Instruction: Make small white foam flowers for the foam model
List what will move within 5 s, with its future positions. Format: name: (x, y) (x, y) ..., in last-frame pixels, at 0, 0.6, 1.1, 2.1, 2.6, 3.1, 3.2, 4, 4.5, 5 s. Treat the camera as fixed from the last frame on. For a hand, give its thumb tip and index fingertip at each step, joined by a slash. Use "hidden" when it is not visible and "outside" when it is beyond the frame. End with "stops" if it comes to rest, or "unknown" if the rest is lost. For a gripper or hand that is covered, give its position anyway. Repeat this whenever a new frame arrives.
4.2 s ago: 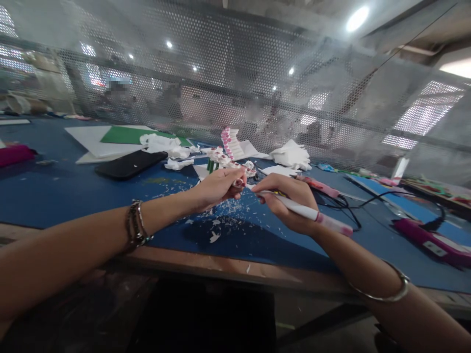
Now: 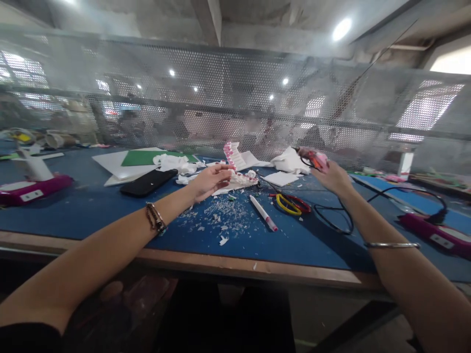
small white and red flower: (232, 171) (236, 165) (235, 164) (231, 164) (220, 150) (228, 130) (228, 129) (226, 149) (224, 163) (224, 167)
pink hot glue gun: (315, 160) (277, 154) (276, 152) (280, 152) (301, 170) (319, 187) stops
foam staircase model with red flowers: (239, 180) (239, 180) (239, 180) (239, 180) (239, 180) (239, 180) (239, 180) (226, 171) (224, 173) (224, 177)
left hand: (231, 173)/(234, 171) (231, 169)/(235, 162) (233, 169)/(238, 163) (228, 166)/(231, 162) (218, 150)/(219, 149) (228, 132)/(230, 130) (229, 134)/(231, 131) (224, 149)/(227, 150) (224, 164)/(226, 167) (224, 167)/(226, 171)
right hand: (310, 167)/(314, 167) (278, 172)/(285, 158) (282, 172)/(282, 156) (284, 170)/(289, 154) unknown

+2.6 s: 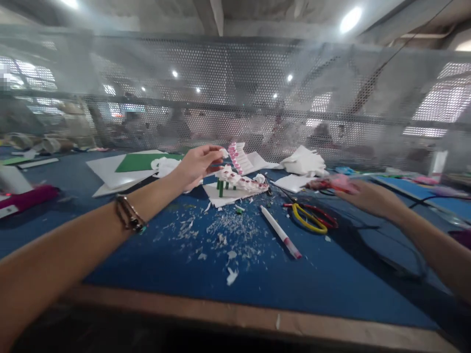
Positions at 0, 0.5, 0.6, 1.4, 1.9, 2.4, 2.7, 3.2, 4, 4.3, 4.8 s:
small white and red flower: (224, 153) (234, 129) (234, 128) (231, 151) (229, 168) (229, 173) stops
pink hot glue gun: (323, 177) (351, 201) stops
left hand: (222, 153)/(224, 152) (233, 132)/(236, 129) (234, 133)/(237, 130) (230, 152)/(233, 152) (229, 170)/(232, 173) (230, 174)/(232, 178) (230, 174)/(232, 180) (231, 169)/(230, 175) (230, 173)/(231, 181) stops

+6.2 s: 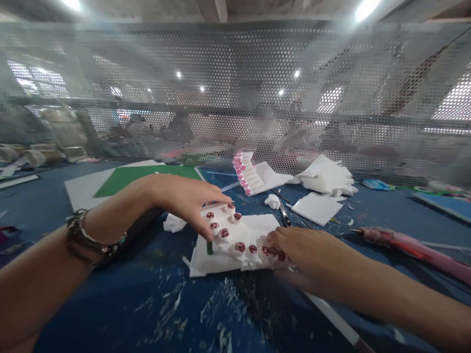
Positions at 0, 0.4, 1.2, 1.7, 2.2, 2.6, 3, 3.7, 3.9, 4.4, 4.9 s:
small white and red flower: (237, 217) (237, 217) (241, 216) (242, 216) (243, 216) (243, 217) (241, 217) (241, 215) (241, 215) (239, 207) (233, 206)
foam staircase model with red flowers: (238, 241) (238, 243) (249, 236) (250, 238) (249, 239) (249, 239) (246, 238) (246, 236) (247, 235) (245, 221) (245, 218)
left hand: (214, 239)/(234, 207) (213, 243)/(230, 212) (216, 233)/(243, 202) (220, 229)/(244, 201) (221, 231)/(245, 202) (218, 231)/(244, 202) (218, 229)/(242, 208) (217, 229)/(243, 201) (220, 230)/(244, 199) (219, 220)/(239, 195) (210, 212)/(236, 191)
right hand: (279, 265)/(274, 256) (278, 268)/(274, 257) (272, 226)/(267, 225) (257, 225)/(253, 227) (257, 227)/(256, 229) (251, 227)/(253, 229) (251, 227)/(251, 229) (257, 227)/(250, 227) (266, 225)/(255, 222) (285, 216)/(279, 222) (285, 217)/(283, 223)

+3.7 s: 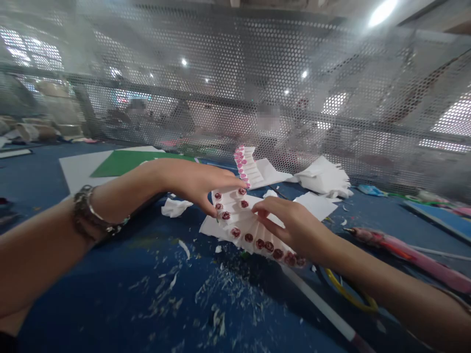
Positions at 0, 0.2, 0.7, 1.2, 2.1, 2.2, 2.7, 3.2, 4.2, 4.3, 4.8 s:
small white and red flower: (244, 204) (244, 204) (243, 196) (235, 195) (237, 196) (237, 195) (237, 195) (237, 195) (243, 185) stops
foam staircase model with red flowers: (249, 225) (250, 223) (250, 209) (250, 207) (248, 205) (248, 206) (248, 205) (248, 205) (249, 210) stops
left hand: (220, 215)/(247, 190) (223, 216)/(249, 189) (223, 206)/(244, 184) (214, 198)/(240, 180) (217, 194)/(241, 178) (217, 194)/(240, 178) (215, 194)/(240, 177) (209, 194)/(240, 176) (215, 192)/(232, 181) (215, 193)/(232, 181) (219, 175)/(217, 180)
right hand: (260, 217)/(252, 217) (269, 215)/(258, 212) (289, 208)/(282, 214) (288, 209)/(285, 216) (279, 223)/(251, 211) (279, 225)/(251, 210) (272, 226)/(250, 208) (268, 227)/(254, 209) (293, 207)/(285, 206) (293, 208)/(285, 207) (291, 211)/(294, 214)

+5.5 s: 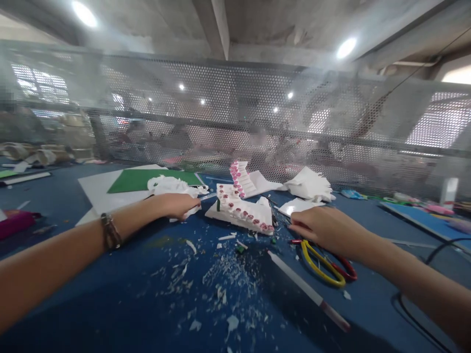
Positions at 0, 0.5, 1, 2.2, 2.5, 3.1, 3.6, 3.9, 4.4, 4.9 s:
wide white tissue sheet: (190, 210) (236, 230) (255, 254) (254, 307) (254, 272) (207, 194) (208, 195) (192, 215) (181, 254) (181, 254)
narrow white tissue strip: (263, 202) (263, 202) (263, 202) (263, 202) (263, 202) (263, 202) (262, 196) (262, 192) (261, 185) (242, 213)
left hand: (186, 217)/(198, 212) (229, 234)/(236, 217) (238, 248)/(242, 241) (246, 282)/(250, 274) (234, 245)/(239, 243) (187, 176)/(194, 179) (190, 183)/(193, 185) (187, 212)/(194, 210) (205, 260)/(214, 251) (245, 206)/(250, 196)
right hand: (292, 224)/(302, 235) (256, 238)/(250, 220) (252, 249)/(248, 239) (261, 268)/(261, 260) (271, 254)/(269, 242) (312, 204)/(301, 190) unknown

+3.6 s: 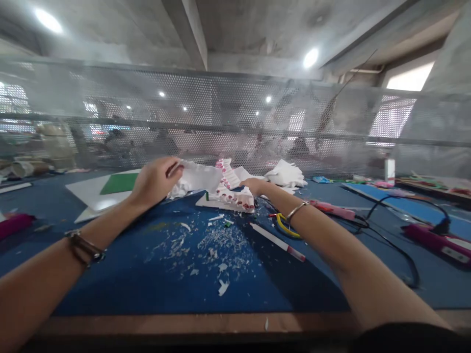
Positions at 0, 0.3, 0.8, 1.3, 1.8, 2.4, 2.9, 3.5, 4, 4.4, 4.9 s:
wide white tissue sheet: (197, 178) (186, 199) (181, 219) stops
narrow white tissue strip: (245, 185) (244, 182) (243, 175) (225, 191) (225, 207) (228, 206) (242, 217) (241, 187) (232, 258) (228, 262) (227, 269)
left hand: (182, 170)/(185, 173) (181, 197)/(186, 197) (199, 224)/(206, 222) (227, 182)/(231, 178) (218, 186)/(221, 178) (203, 199)/(195, 197) (219, 222)/(218, 216) (240, 189)/(237, 188) (214, 263)/(207, 275) (216, 269)/(218, 274) (222, 276)/(222, 282)

